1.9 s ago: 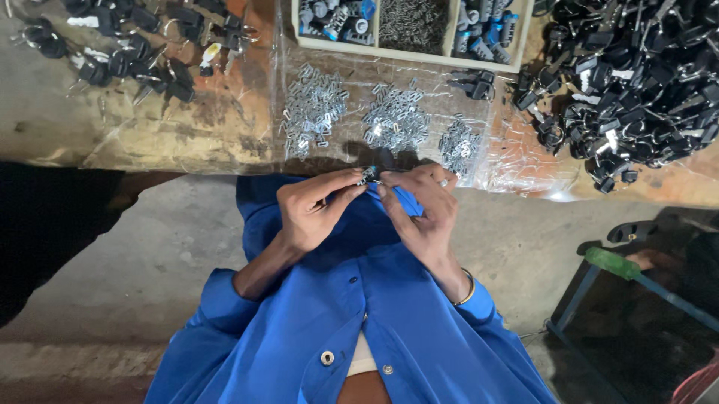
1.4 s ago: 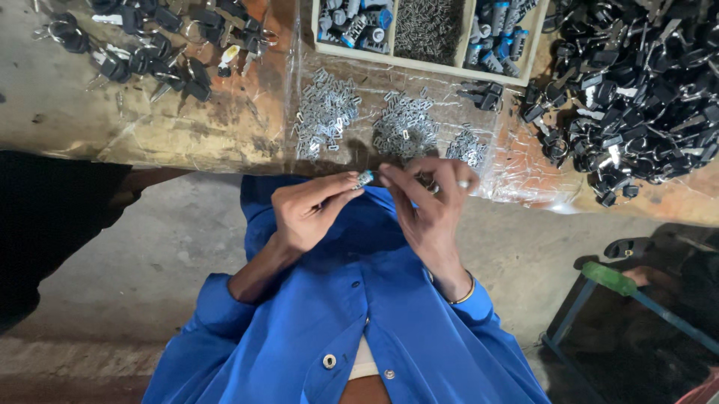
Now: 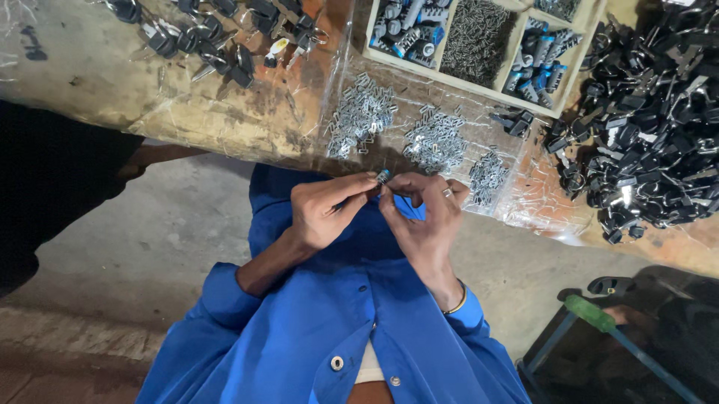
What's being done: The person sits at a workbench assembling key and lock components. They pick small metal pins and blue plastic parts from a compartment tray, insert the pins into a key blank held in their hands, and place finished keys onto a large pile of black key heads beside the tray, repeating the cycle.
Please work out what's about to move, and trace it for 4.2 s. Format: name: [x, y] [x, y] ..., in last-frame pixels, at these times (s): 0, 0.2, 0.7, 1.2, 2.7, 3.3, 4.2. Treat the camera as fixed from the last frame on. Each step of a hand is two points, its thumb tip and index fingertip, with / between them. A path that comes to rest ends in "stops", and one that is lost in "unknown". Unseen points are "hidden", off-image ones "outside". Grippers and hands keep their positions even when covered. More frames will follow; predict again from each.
left hand: [365, 191]/[369, 178] [360, 191]/[356, 178] [359, 194]/[354, 179] [375, 196]/[379, 180] [380, 188]/[375, 175] [376, 194]/[379, 179] [381, 188]/[375, 179]
right hand: [383, 194]/[400, 185] [373, 193]/[378, 176] [389, 200]/[393, 193] [398, 193]/[410, 180] [411, 205]/[411, 194] [390, 208]/[407, 171] [394, 202]/[402, 179]

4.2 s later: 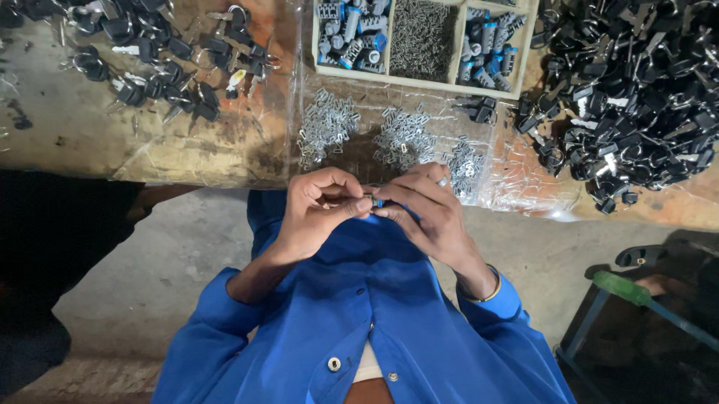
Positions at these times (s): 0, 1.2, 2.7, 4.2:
black-headed keys on a ring: [479, 109] [467, 187] hidden hidden
left hand: [365, 203]/[358, 195] [365, 200]/[328, 196] [370, 262]/[353, 245] [491, 3]/outside
right hand: [379, 215]/[380, 193] [442, 192]/[456, 174] [585, 71]/[597, 54] [478, 110]/[489, 91]

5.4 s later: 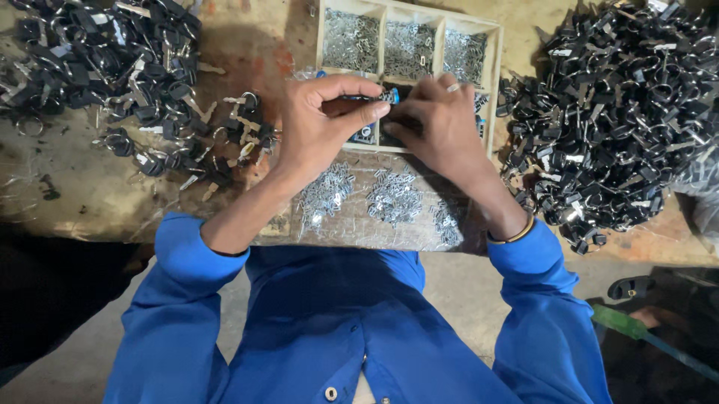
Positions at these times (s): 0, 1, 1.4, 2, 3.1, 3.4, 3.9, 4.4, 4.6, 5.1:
grey lock cylinder with blue cap: [385, 98] [391, 118] [392, 121] [391, 124] stops
left hand: [381, 109]/[378, 94] [387, 131]/[385, 112] [387, 131]/[384, 112] [388, 133]/[387, 117] [389, 138]/[386, 124] stops
right hand: [392, 130]/[397, 116] [409, 117]/[406, 110] [406, 115]/[398, 112] [401, 124]/[395, 115] [398, 133]/[395, 124] [398, 141]/[397, 121] [408, 137]/[397, 130] [401, 135]/[396, 127] [409, 124]/[407, 118] [404, 134]/[398, 122]

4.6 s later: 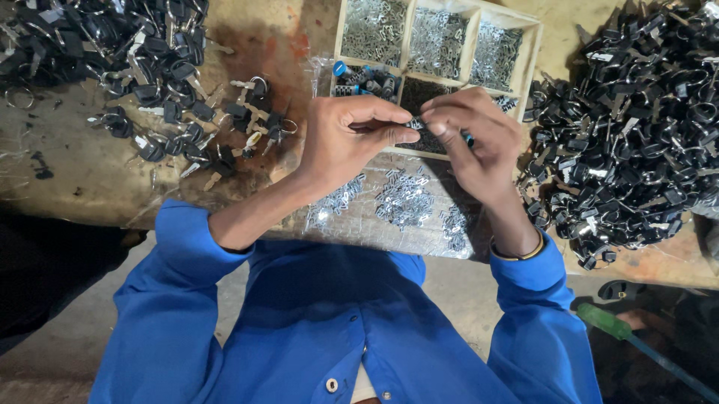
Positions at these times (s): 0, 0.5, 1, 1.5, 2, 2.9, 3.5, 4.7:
right hand: [432, 118]/[431, 113] [426, 130]/[421, 117] [436, 118]/[435, 110] [434, 117]/[436, 104] [439, 121]/[443, 107] [432, 129]/[427, 115] [439, 105]/[456, 104] [445, 115]/[445, 97]

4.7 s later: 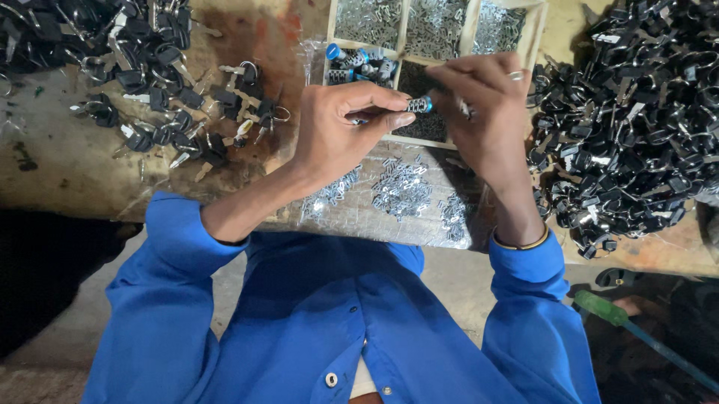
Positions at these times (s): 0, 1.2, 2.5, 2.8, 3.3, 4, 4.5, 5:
grey lock cylinder with blue cap: [418, 105] [362, 232] [350, 228] [359, 231] [360, 234] [354, 230] [357, 229] [313, 223]
left hand: [406, 115]/[403, 103] [354, 243]/[352, 220] [345, 240]/[338, 226] [354, 243]/[348, 229] [352, 245]/[349, 233] [349, 241]/[343, 227] [346, 240]/[345, 230] [309, 236]/[301, 223]
right hand: [441, 100]/[440, 81] [416, 250]/[412, 246] [383, 247]/[372, 236] [378, 241]/[382, 233] [365, 247]/[374, 238] [377, 240]/[377, 233] [361, 243]/[371, 234] [343, 241]/[339, 233]

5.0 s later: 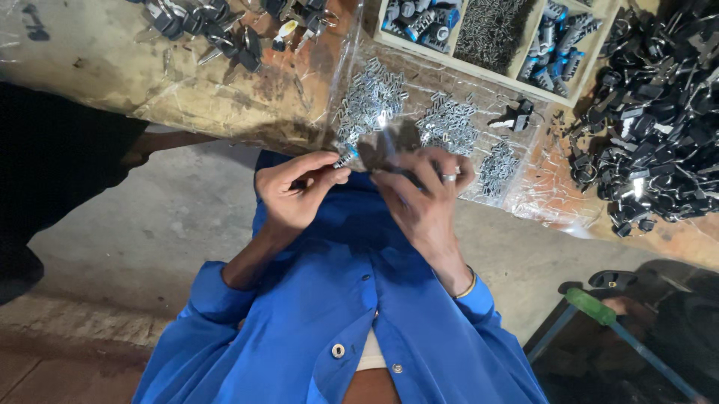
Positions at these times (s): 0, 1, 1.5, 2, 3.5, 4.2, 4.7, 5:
grey lock cylinder with blue cap: [346, 157] [370, 164] [350, 160] [379, 172] [391, 179] [407, 194] [403, 193] [403, 184]
black-headed keys on a ring: [516, 116] [516, 116] [516, 116] [516, 116] [516, 116] [516, 116] [522, 114] [528, 173]
left hand: [339, 171]/[333, 156] [360, 177]/[356, 163] [341, 172]/[337, 161] [372, 185]/[366, 170] [382, 188]/[377, 175] [389, 206]/[395, 197] [396, 195]/[404, 183] [398, 187]/[403, 173]
right hand: [375, 181]/[376, 169] [376, 178]/[391, 169] [377, 185]/[380, 165] [396, 183]/[399, 177] [430, 205]/[437, 202] [401, 210]/[417, 190] [514, 130]/[538, 114] [514, 179]/[527, 165]

